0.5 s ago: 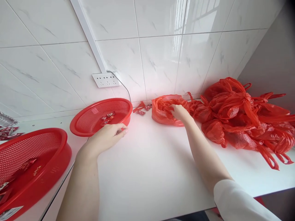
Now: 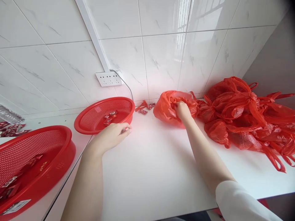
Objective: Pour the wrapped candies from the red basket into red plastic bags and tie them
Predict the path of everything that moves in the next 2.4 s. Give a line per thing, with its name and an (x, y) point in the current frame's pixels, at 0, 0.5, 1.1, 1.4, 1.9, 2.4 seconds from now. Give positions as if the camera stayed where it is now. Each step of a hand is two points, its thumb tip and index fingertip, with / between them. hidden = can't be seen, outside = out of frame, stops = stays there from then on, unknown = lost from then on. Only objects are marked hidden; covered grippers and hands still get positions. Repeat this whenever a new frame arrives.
red plastic bag stuffed with spare bags: (173, 109) (169, 115) (166, 143) (167, 145) (167, 138) (169, 103)
thin red plastic bag: hidden hidden (170, 77) (153, 81) (157, 113) (160, 140)
left hand: (131, 131)/(131, 134) (152, 134)/(143, 108) (150, 133)/(149, 124) (148, 125)/(139, 105) unknown
right hand: (176, 107)/(174, 108) (175, 112)/(173, 114) (200, 83)/(192, 87) (166, 109)/(168, 113) (162, 139)/(160, 135) unknown

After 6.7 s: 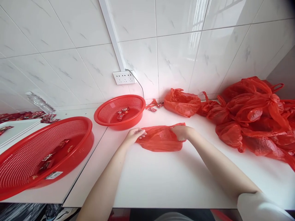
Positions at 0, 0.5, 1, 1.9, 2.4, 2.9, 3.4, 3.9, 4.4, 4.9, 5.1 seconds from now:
thin red plastic bag: (161, 139) (160, 131) stops
round red perforated basket: (120, 112) (120, 110) (127, 94) (143, 95) (129, 94) (147, 96) (144, 96) (127, 95) (145, 94) (139, 92) (131, 90)
bunch of red wrapped candies: (123, 113) (122, 112) (141, 108) (155, 119) (150, 113) (159, 117) (158, 117) (149, 111) (158, 116) (160, 125) (161, 129)
left hand: (145, 130)/(145, 133) (126, 125)/(131, 121) (135, 124)/(139, 123) (147, 129)/(150, 126) (140, 126)/(144, 127) (148, 129)/(152, 127) (146, 129)/(150, 127) (137, 125)/(141, 126) (146, 129)/(150, 130) (143, 128)/(145, 126) (139, 126)/(140, 122)
right hand: (181, 138)/(177, 139) (168, 140)/(163, 136) (168, 135)/(162, 134) (160, 127)/(158, 122) (165, 129)/(161, 124) (158, 134)/(156, 118) (161, 127)/(155, 125) (164, 125)/(159, 123) (161, 125)/(160, 116) (165, 125)/(163, 120) (167, 126)/(168, 126)

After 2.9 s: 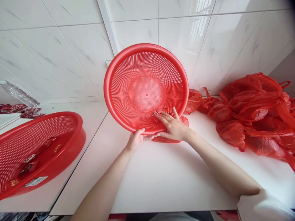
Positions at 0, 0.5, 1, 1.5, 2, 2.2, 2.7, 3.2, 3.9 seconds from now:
round red perforated basket: (146, 90) (143, 90) (123, 88) (144, 88) (138, 85) (128, 83) (160, 90) (149, 87) (138, 86)
bunch of red wrapped candies: (160, 115) (160, 115) (149, 108) (160, 114) (163, 125) (164, 130) stops
left hand: (146, 128)/(151, 125) (144, 127)/(149, 125) (135, 123)/(139, 124) (144, 128)/(149, 128) (141, 126)/(143, 124) (137, 124)/(138, 120) (147, 132)/(153, 131) (144, 129)/(149, 126) (141, 127)/(145, 124)
right hand: (157, 134)/(155, 116) (161, 125)/(155, 123) (164, 123)/(159, 121) (161, 123)/(160, 113) (166, 123)/(163, 118) (167, 125)/(168, 124) (165, 123)/(164, 114) (166, 120)/(160, 115) (169, 115)/(167, 117)

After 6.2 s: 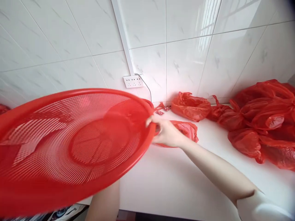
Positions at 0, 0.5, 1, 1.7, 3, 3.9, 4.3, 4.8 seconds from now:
thin red plastic bag: (185, 131) (185, 131) (185, 131) (166, 124) (159, 81) (155, 108) (158, 103) (167, 107)
round red perforated basket: (78, 146) (47, 166) (72, 139) stops
bunch of red wrapped candies: (171, 132) (171, 132) (171, 132) (168, 126) hidden hidden hidden hidden
right hand: (146, 141)/(147, 129) (87, 169)/(96, 149) (117, 154)/(113, 139) (196, 133)/(193, 128) (184, 104)/(180, 101) (170, 124)/(168, 124) (163, 113)/(157, 111) (171, 109)/(170, 111)

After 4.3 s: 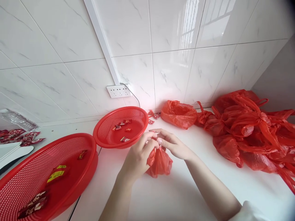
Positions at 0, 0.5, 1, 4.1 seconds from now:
red plastic bag stuffed with spare bags: (179, 114) (179, 114) (179, 114) (173, 137)
thin red plastic bag: (159, 161) (162, 159) (173, 143) hidden
left hand: (151, 148)/(157, 151) (155, 144)/(153, 149) (142, 140)/(135, 150) (170, 156)/(168, 138)
right hand: (158, 140)/(151, 135) (165, 132)/(164, 132) (188, 125)/(185, 126) (169, 136)/(169, 134)

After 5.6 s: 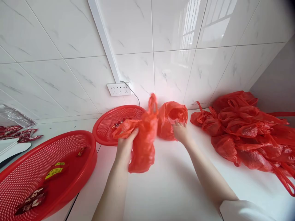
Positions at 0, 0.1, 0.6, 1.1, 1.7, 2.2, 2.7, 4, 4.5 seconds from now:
red plastic bag stuffed with spare bags: (172, 120) (180, 119) stops
thin red plastic bag: hidden (147, 139) (151, 150) (165, 164) (156, 160) (157, 161) hidden (160, 163) (160, 163)
round red perforated basket: (115, 124) (115, 124) (115, 124) (115, 124) (115, 124) (115, 124) (122, 125) (147, 114) (142, 113)
bunch of red wrapped candies: (118, 124) (118, 124) (118, 124) (118, 124) (118, 124) (118, 124) (121, 125) (154, 141) (151, 140)
right hand: (172, 132)/(169, 129) (176, 125)/(173, 125) (163, 146)/(161, 144) (165, 147)/(165, 152) (163, 163)/(159, 167) (173, 161)/(176, 159) unknown

